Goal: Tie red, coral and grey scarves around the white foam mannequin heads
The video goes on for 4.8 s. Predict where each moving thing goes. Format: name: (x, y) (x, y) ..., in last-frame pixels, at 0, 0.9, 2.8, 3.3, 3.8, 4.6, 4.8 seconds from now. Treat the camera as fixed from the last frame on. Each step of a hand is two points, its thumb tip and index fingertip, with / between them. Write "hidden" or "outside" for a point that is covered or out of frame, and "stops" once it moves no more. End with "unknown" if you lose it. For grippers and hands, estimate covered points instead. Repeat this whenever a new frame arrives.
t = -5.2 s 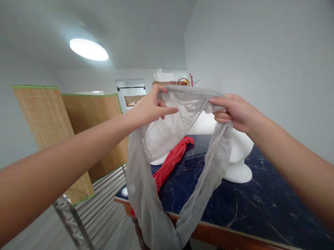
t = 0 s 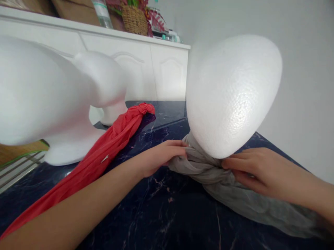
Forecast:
grey scarf: (217, 177) (205, 179) (195, 205) (201, 209) (230, 204) hidden hidden
left hand: (190, 158)/(195, 155) (182, 178)/(179, 185) unknown
right hand: (234, 169)/(228, 173) (228, 167)/(229, 171) (229, 166)/(232, 172) (237, 159)/(228, 151) (216, 139)/(218, 121) unknown

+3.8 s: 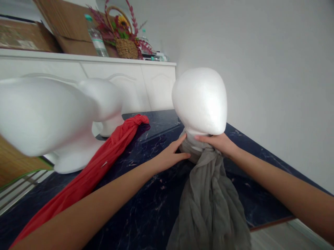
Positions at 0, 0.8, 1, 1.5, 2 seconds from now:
grey scarf: (208, 184) hidden hidden hidden (210, 117)
white foam mannequin head: (200, 106) hidden hidden hidden (208, 94)
left hand: (193, 156)/(189, 133) (192, 144)/(193, 138) stops

